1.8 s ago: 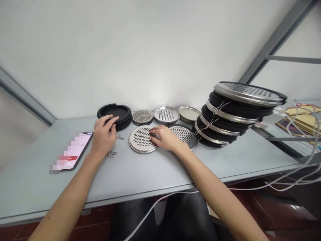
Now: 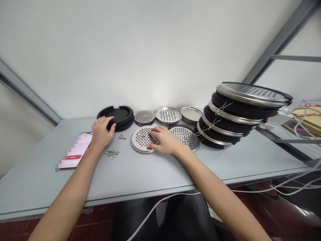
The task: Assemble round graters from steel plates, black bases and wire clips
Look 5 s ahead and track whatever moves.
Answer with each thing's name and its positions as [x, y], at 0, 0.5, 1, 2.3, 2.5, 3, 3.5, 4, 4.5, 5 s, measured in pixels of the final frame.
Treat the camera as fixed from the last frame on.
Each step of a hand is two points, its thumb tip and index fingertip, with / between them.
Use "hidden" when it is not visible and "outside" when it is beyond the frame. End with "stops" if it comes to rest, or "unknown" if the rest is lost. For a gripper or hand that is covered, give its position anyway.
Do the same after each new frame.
perforated steel disc with red underside: [146, 139] [147, 139] [147, 139] [147, 140] [146, 139] [145, 131] [149, 123] [154, 120] [145, 132] [145, 136]
black round base: [113, 115] [113, 114] [110, 115] [110, 115] [107, 115] [101, 119] [107, 114] [137, 135] [132, 141] [135, 144]
left hand: [114, 124]/[115, 118] [113, 123]/[115, 120] [113, 124]/[113, 115] [110, 125]/[112, 122] [110, 125]/[112, 122] [104, 127]/[107, 124] [105, 123]/[105, 116] [131, 147]/[135, 143] [130, 141]/[129, 136] [136, 159]/[138, 134]
right hand: [148, 146]/[149, 136] [146, 157]/[143, 138] [147, 153]/[143, 135] [152, 156]/[147, 137] [150, 154]/[150, 144] [149, 136]/[146, 133] [158, 123]/[153, 121] [166, 117]/[161, 117] [149, 140]/[145, 137] [145, 152]/[144, 148]

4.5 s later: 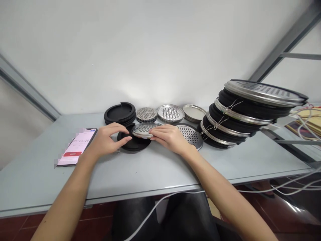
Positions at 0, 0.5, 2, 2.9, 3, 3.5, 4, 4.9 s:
perforated steel disc with red underside: [147, 130] [147, 134] [144, 137] stops
black round base: [134, 139] [136, 142] [140, 142] [144, 142] stops
left hand: [131, 139]/[131, 134] [137, 157]/[139, 131] [135, 158]/[137, 126] [140, 158]/[139, 125] [138, 158]/[138, 124] [137, 156]/[138, 128] stops
right hand: [152, 138]/[147, 135] [147, 151]/[146, 146] [155, 154]/[154, 126] [157, 153]/[154, 128] [157, 153]/[155, 127] [156, 154]/[155, 134] stops

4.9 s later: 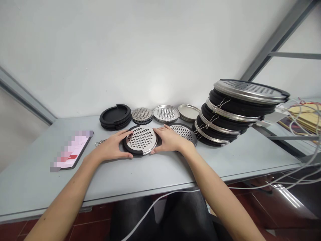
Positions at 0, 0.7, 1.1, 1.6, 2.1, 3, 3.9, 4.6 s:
right hand: [151, 155]/[150, 133] [151, 155]/[150, 133] [151, 155]/[150, 133] [151, 155]/[150, 133] [151, 155]/[150, 133] [151, 152]/[151, 135] [158, 145]/[155, 124] [143, 155]/[142, 135]

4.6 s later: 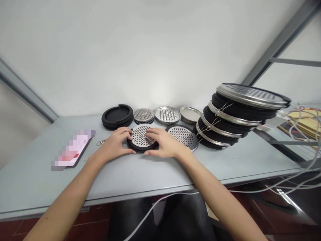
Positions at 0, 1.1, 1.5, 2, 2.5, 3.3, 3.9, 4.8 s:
perforated steel disc with red underside: [143, 135] [147, 133] [142, 132] [133, 134] [174, 128] [179, 133] stops
black round base: [143, 141] [145, 139] [142, 138] [133, 139] [173, 134] [178, 140] stops
left hand: [136, 152]/[132, 141] [134, 142]/[136, 133] [139, 148]/[136, 140] [115, 132]/[122, 124] [115, 133]/[125, 127] [121, 133]/[129, 133] [124, 133]/[130, 135] [131, 136]/[132, 138]
right hand: [145, 155]/[144, 136] [142, 148]/[140, 136] [143, 149]/[137, 140] [144, 144]/[138, 137] [181, 140]/[178, 130] [183, 150]/[179, 143] [184, 151]/[180, 143] [156, 123]/[152, 119]

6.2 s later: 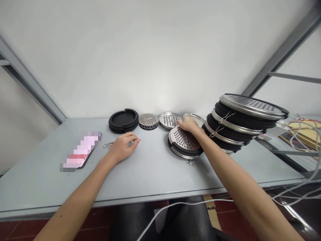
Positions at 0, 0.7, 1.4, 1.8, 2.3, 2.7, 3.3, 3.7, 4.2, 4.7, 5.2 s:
plain shallow steel plate: [194, 121] [193, 118] [153, 116] [146, 131] [146, 135] [149, 139] [149, 141] stops
left hand: [139, 140]/[138, 144] [139, 140]/[139, 144] [137, 138]/[136, 127] [134, 136]/[135, 136] [139, 142]/[139, 133] [140, 147]/[140, 144] [142, 153]/[142, 150] [141, 146]/[141, 142] [140, 142]/[140, 137] [150, 129]/[151, 127] [149, 132]/[148, 127]
right hand: [175, 121]/[182, 122] [184, 117]/[184, 118] [164, 125]/[153, 117] [156, 140]/[147, 134] [151, 142]/[145, 138] [146, 148]/[146, 148] [150, 147]/[146, 144] [149, 147]/[146, 145] [148, 148]/[146, 145] stops

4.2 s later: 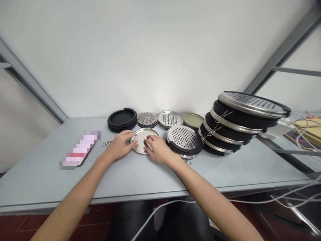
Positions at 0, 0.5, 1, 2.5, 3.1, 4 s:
left hand: [137, 141]/[138, 136] [147, 128]/[149, 126] [147, 131]/[146, 126] [147, 130]/[147, 122] [148, 133]/[147, 125] [147, 128]/[145, 118]

